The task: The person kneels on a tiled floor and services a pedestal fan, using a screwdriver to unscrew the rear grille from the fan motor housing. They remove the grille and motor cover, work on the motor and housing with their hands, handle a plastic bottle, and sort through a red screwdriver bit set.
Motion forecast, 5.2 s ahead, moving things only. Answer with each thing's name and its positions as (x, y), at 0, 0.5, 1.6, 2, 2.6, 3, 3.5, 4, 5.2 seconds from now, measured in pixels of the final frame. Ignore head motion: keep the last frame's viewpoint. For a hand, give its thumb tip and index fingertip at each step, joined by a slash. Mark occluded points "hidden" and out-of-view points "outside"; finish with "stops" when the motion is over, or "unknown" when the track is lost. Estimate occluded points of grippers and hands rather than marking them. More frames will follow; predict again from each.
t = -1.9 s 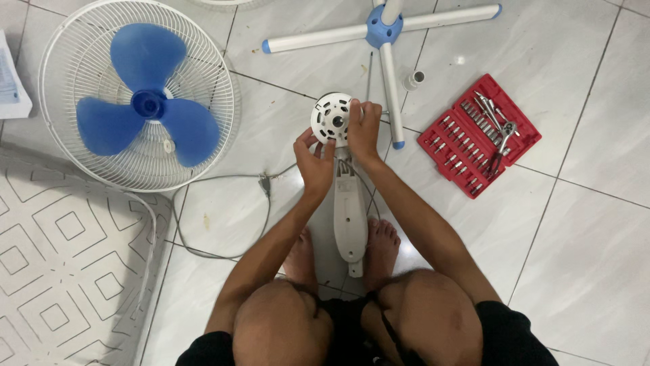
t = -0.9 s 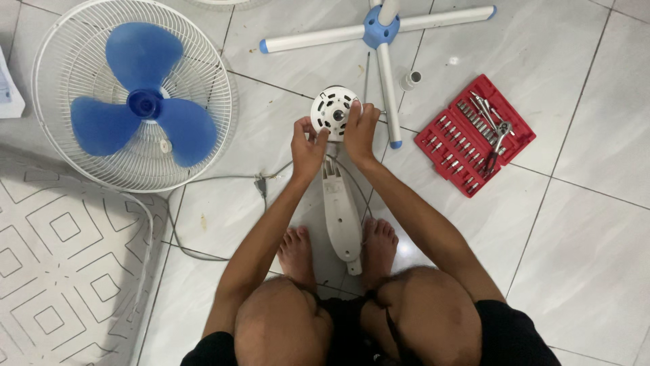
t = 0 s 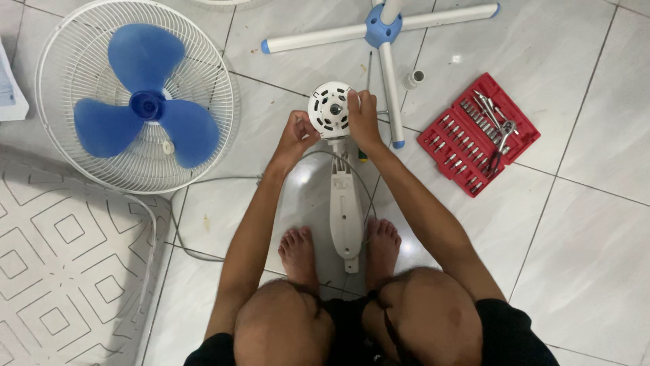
round white slotted motor cover plate: (333, 109) (333, 111) (337, 114) (338, 112) (339, 107) (341, 114) (317, 125) (315, 137) (355, 112)
left hand: (324, 131)/(313, 118) (329, 131)/(314, 116) (328, 134)/(313, 113) (331, 132)/(317, 115) (325, 130)/(316, 104) (304, 113)/(325, 105) (303, 97)/(326, 87) (295, 107)/(331, 88) (315, 109)/(337, 104)
right hand: (349, 80)/(350, 94) (347, 80)/(350, 90) (354, 98)/(357, 103) (354, 92)/(355, 100) (360, 92)/(356, 103) (369, 102)/(364, 111) (328, 151)/(335, 143) (325, 163)/(333, 149) (375, 110)/(374, 111)

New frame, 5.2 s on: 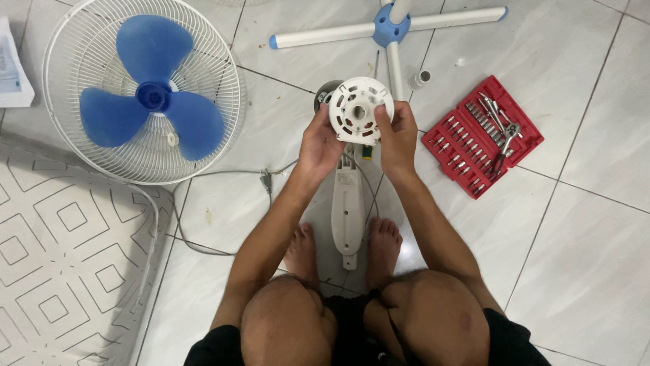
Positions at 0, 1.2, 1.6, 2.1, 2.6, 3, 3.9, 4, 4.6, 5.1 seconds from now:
round white slotted motor cover plate: (361, 110) (333, 126) (364, 101) (379, 76) (356, 75) stops
small metal screws: hidden hidden (328, 135) (300, 136) (274, 138) (255, 143) (295, 138) (316, 139) (377, 138) (425, 138)
left hand: (321, 106)/(343, 101) (323, 107)/(339, 100) (323, 107)/(346, 101) (303, 107)/(303, 128) (259, 112)/(266, 119) (249, 119)/(255, 108) (282, 126)/(303, 114) (304, 124)/(326, 119) (410, 107)/(420, 105) (429, 120)/(443, 111)
right hand: (381, 108)/(380, 109) (336, 146)/(342, 129) (373, 112)/(381, 102) (386, 70)/(396, 65) (370, 76)/(372, 72) (251, 104)/(247, 93) (304, 133)/(301, 124) (342, 125)/(339, 117) (471, 120)/(461, 119) (442, 130)/(437, 128)

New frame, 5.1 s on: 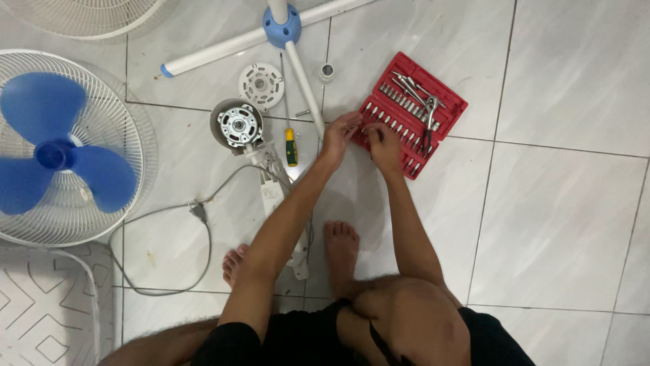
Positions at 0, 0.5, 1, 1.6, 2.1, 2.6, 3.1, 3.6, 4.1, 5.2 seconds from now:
metal bolt: (303, 113) (303, 113) (303, 113) (303, 113) (303, 113) (300, 115) (359, 120) (389, 128) stops
left hand: (351, 111)/(365, 98) (347, 108)/(367, 102) (360, 114)/(362, 92) (351, 140)/(353, 115) (264, 172)/(264, 171) (278, 177)/(278, 167) (299, 175)/(303, 167) (320, 175)/(325, 168) (291, 170)/(294, 161) (246, 136)/(228, 116)
right hand: (367, 118)/(363, 116) (365, 127)/(363, 121) (358, 130)/(359, 120) (357, 131)/(358, 122) (303, 137)/(298, 127) (302, 114)/(297, 109) (358, 119)/(361, 114) (386, 125)/(389, 118) (399, 123)/(397, 116) (249, 163)/(275, 138)

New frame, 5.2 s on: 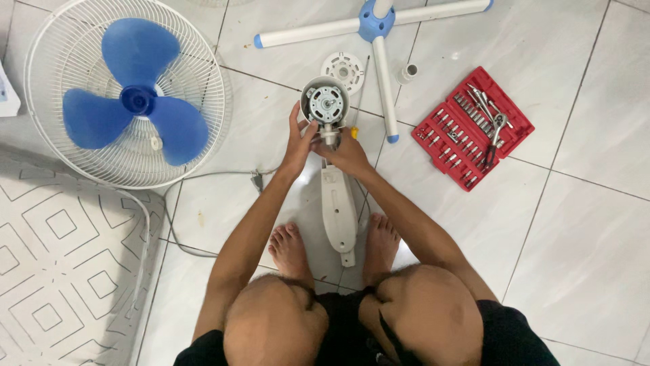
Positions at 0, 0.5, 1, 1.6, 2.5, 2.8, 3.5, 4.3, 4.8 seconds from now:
white cup-shaped motor housing: (324, 101) (322, 97) (320, 102) (322, 103) (329, 102) (327, 104) (329, 110) (316, 119) (317, 129)
metal fan motor: (326, 103) (324, 99) (322, 101) (325, 101) (332, 100) (329, 101) (330, 107) (318, 117) (320, 126)
long white fan control column: (338, 207) (338, 207) (338, 208) (337, 210) (339, 209) (336, 211) (336, 213) (332, 217) (335, 222)
left hand: (316, 118)/(298, 97) (316, 114)/(298, 97) (318, 121)/(294, 98) (323, 126)/(295, 105) (329, 129)/(297, 97) (308, 112)/(297, 97) (294, 107)/(299, 88) (279, 108)/(306, 89) (293, 94)/(311, 90)
right hand: (311, 145)/(335, 126) (323, 127)/(331, 121) (330, 129)/(335, 120) (336, 131)/(337, 124) (338, 137)/(344, 125) (336, 137)/(346, 126) (338, 142)/(352, 129) (328, 151)/(344, 132) (331, 163)/(341, 142)

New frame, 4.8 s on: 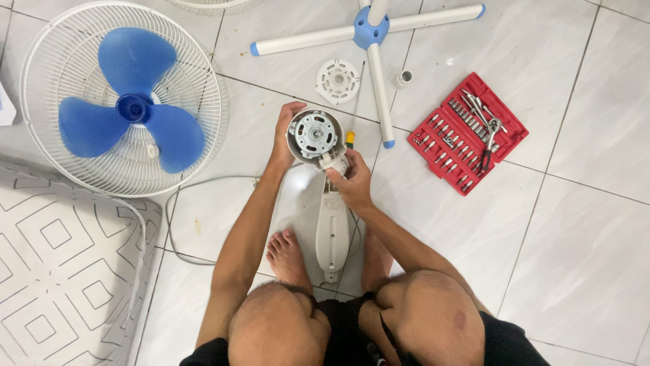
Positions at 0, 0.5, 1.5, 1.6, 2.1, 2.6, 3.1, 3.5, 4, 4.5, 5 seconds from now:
white cup-shaped motor housing: (314, 135) (304, 136) (317, 139) (316, 141) (318, 143) (314, 143) (318, 138) (290, 123) (272, 82) (275, 74) (257, 68)
metal fan motor: (316, 133) (306, 134) (325, 138) (324, 141) (327, 149) (322, 155) (326, 145) (327, 144) (355, 138) (350, 140) (348, 138)
left hand: (289, 101)/(307, 97) (277, 105)/(300, 105) (295, 113)/(306, 110) (294, 116)/(307, 112) (286, 114)/(306, 104) (287, 111)/(304, 102) (289, 108)/(309, 102) (255, 99)/(274, 93) (240, 65)/(232, 68) (257, 54)/(234, 51) (290, 82)/(273, 52)
right hand: (327, 169)/(338, 147) (318, 171)/(326, 155) (317, 166)/(317, 150) (317, 168)/(316, 155) (320, 176)/(327, 153) (317, 176)/(319, 159) (324, 174)/(340, 155) (327, 178)/(337, 156) (343, 171)/(353, 148) (341, 173)/(349, 154) (340, 171)/(347, 153)

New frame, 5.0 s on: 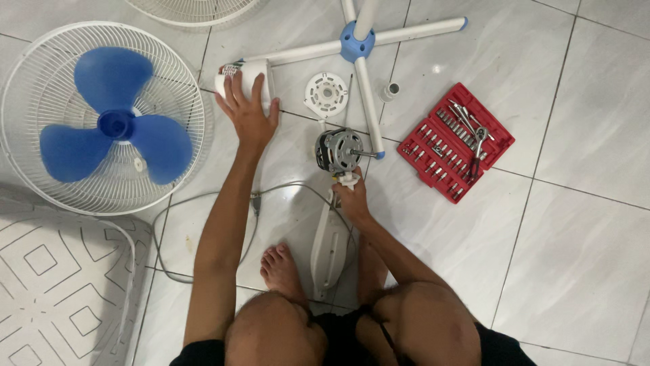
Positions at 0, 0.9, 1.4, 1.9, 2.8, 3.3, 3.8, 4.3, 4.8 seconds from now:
metal fan motor: (338, 149) (310, 136) (324, 129) (326, 130) (323, 125) (326, 105) stops
long white fan control column: (329, 249) (319, 240) (325, 234) (323, 232) (320, 218) (315, 196) (310, 198) (318, 197) (314, 183)
green and yellow screwdriver: (341, 162) (341, 162) (341, 162) (341, 162) (341, 162) (367, 155) (368, 163) (409, 173) (388, 206)
left hand: (278, 96)/(261, 68) (311, 139)/(290, 126) (304, 138)/(291, 124) (312, 162)/(297, 144) (324, 169)/(310, 156) (315, 145)/(305, 133) (307, 149)/(304, 144) (325, 183)/(300, 161) (311, 162)/(297, 145)
right hand: (332, 182)/(338, 165) (310, 164)/(318, 151) (321, 166)/(324, 161) (323, 154)/(325, 159) (320, 196)/(324, 174) (347, 162)/(358, 148) (369, 174)/(379, 161) (437, 169)/(434, 153) (441, 176)/(412, 180)

